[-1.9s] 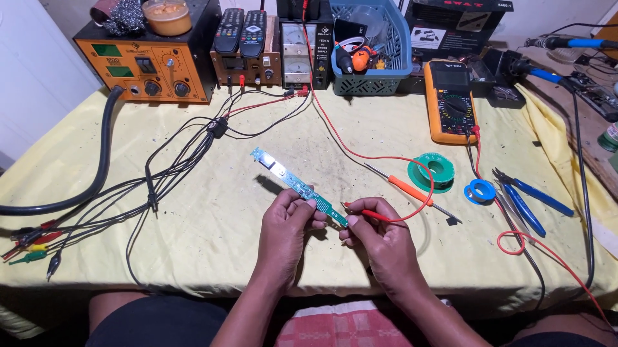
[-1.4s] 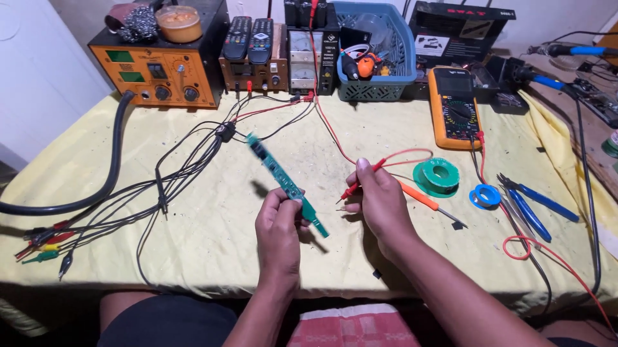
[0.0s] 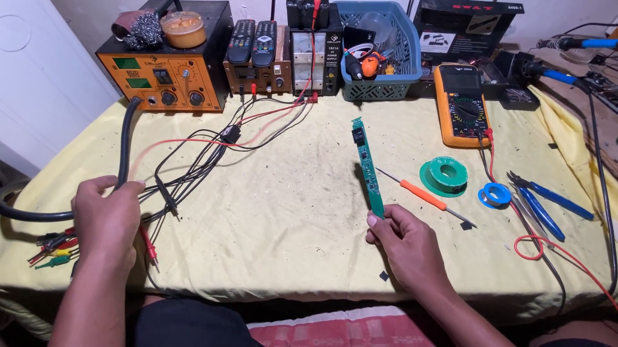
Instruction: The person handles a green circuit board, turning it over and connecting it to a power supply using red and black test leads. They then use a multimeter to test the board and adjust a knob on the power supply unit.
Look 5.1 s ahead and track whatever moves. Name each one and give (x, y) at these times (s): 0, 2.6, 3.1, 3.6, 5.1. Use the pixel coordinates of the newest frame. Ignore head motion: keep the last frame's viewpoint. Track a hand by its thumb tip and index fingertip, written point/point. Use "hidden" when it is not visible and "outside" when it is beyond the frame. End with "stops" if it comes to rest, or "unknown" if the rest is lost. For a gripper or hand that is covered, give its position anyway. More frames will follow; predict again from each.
green circuit board: (369, 173) hidden hidden (354, 186) (346, 201)
left hand: (140, 182)/(123, 179) outside outside (319, 131)/(318, 123) (314, 189)/(298, 169)

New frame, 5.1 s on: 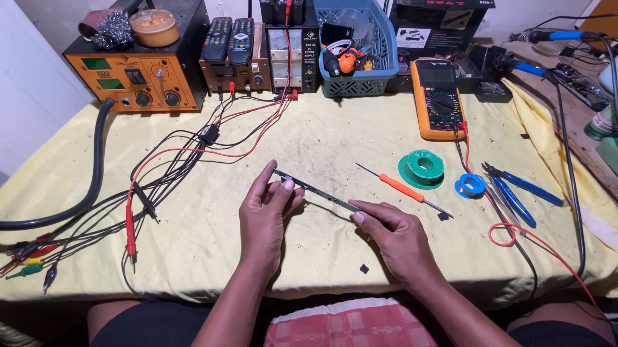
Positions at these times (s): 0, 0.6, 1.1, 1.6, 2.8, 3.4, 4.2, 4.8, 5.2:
green circuit board: (322, 194) (319, 194) (319, 196) (319, 196) (324, 204) (333, 215) (336, 219) (331, 213) (328, 213)
small black square component: hidden hidden hidden hidden (296, 168) (309, 176) (315, 179) (326, 170) (344, 187)
left hand: (290, 183)/(275, 164) (287, 188)/(274, 161) (287, 189)/(273, 161) (288, 188)/(274, 160) (303, 182)/(304, 169) (321, 189)/(316, 170) (326, 194)/(321, 175) (317, 190)/(315, 173) (313, 191)/(314, 174)
right hand: (353, 215)/(348, 199) (352, 220)/(347, 202) (351, 222)/(346, 203) (350, 220)/(347, 197) (339, 208)/(334, 211) (313, 183)/(312, 180) (318, 186)/(316, 186) (327, 176)/(323, 177) (347, 190)/(337, 192)

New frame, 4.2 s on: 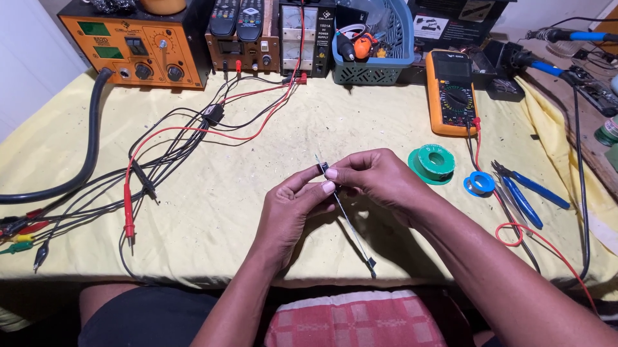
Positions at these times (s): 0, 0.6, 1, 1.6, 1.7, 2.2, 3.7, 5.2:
small black square component: (323, 169) (335, 161) (351, 179) (361, 178) (360, 178) (362, 178) (357, 182) (371, 191)
left hand: (335, 185)/(329, 165) (325, 181)/(322, 162) (320, 181)/(321, 164) (319, 180)/(320, 164) (319, 181)/(320, 164) (319, 181)/(320, 164) (317, 180)/(318, 164) (323, 181)/(319, 166)
right hand: (327, 177)/(323, 176) (337, 166)/(331, 167) (354, 182)/(343, 183) (368, 180)/(350, 181) (368, 181)/(352, 181) (370, 182)/(352, 181) (361, 187)/(353, 184) (384, 194)/(378, 191)

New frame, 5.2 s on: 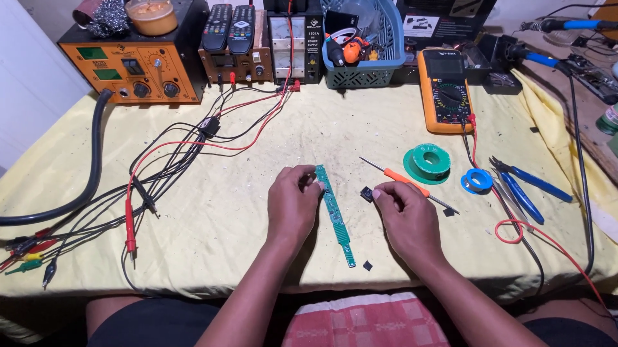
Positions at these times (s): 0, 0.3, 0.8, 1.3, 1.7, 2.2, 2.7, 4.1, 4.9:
green circuit board: (334, 213) (336, 213) (336, 211) (335, 211) (335, 211) (336, 210) (331, 203) (330, 179) (334, 185)
left hand: (319, 186)/(314, 171) (335, 210)/(322, 188) (333, 202)/(323, 187) (326, 195)/(321, 184) (323, 192)/(326, 187) (345, 218)/(326, 219) (331, 218)/(323, 219) (324, 201)/(315, 193) (325, 201)/(317, 189)

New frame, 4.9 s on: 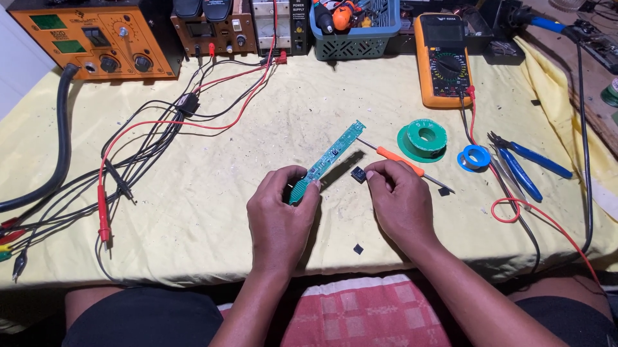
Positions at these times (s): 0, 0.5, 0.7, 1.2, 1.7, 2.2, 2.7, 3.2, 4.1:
green circuit board: (322, 166) (318, 161) (316, 166) (324, 176) stops
small black square component: (358, 174) (357, 173) (362, 175) (370, 177) stops
looped red multimeter lead: (513, 203) (513, 203) (513, 203) (513, 203) (509, 205) (512, 206) (508, 207) (513, 213) (532, 177)
left hand: (313, 183)/(304, 171) (304, 180)/(299, 166) (302, 182)/(298, 170) (304, 190)/(306, 184) (303, 190)/(308, 181) (303, 189)/(308, 180) (301, 189)/(308, 182) (302, 189)/(308, 181) (304, 185)/(308, 175)
right hand: (376, 176)/(365, 173) (360, 178)/(361, 168) (361, 183)/(362, 169) (373, 182)/(371, 169) (506, 220)/(505, 209) (511, 224)/(520, 216) (517, 227)/(526, 230) (520, 249)/(531, 255) (552, 217)/(528, 212)

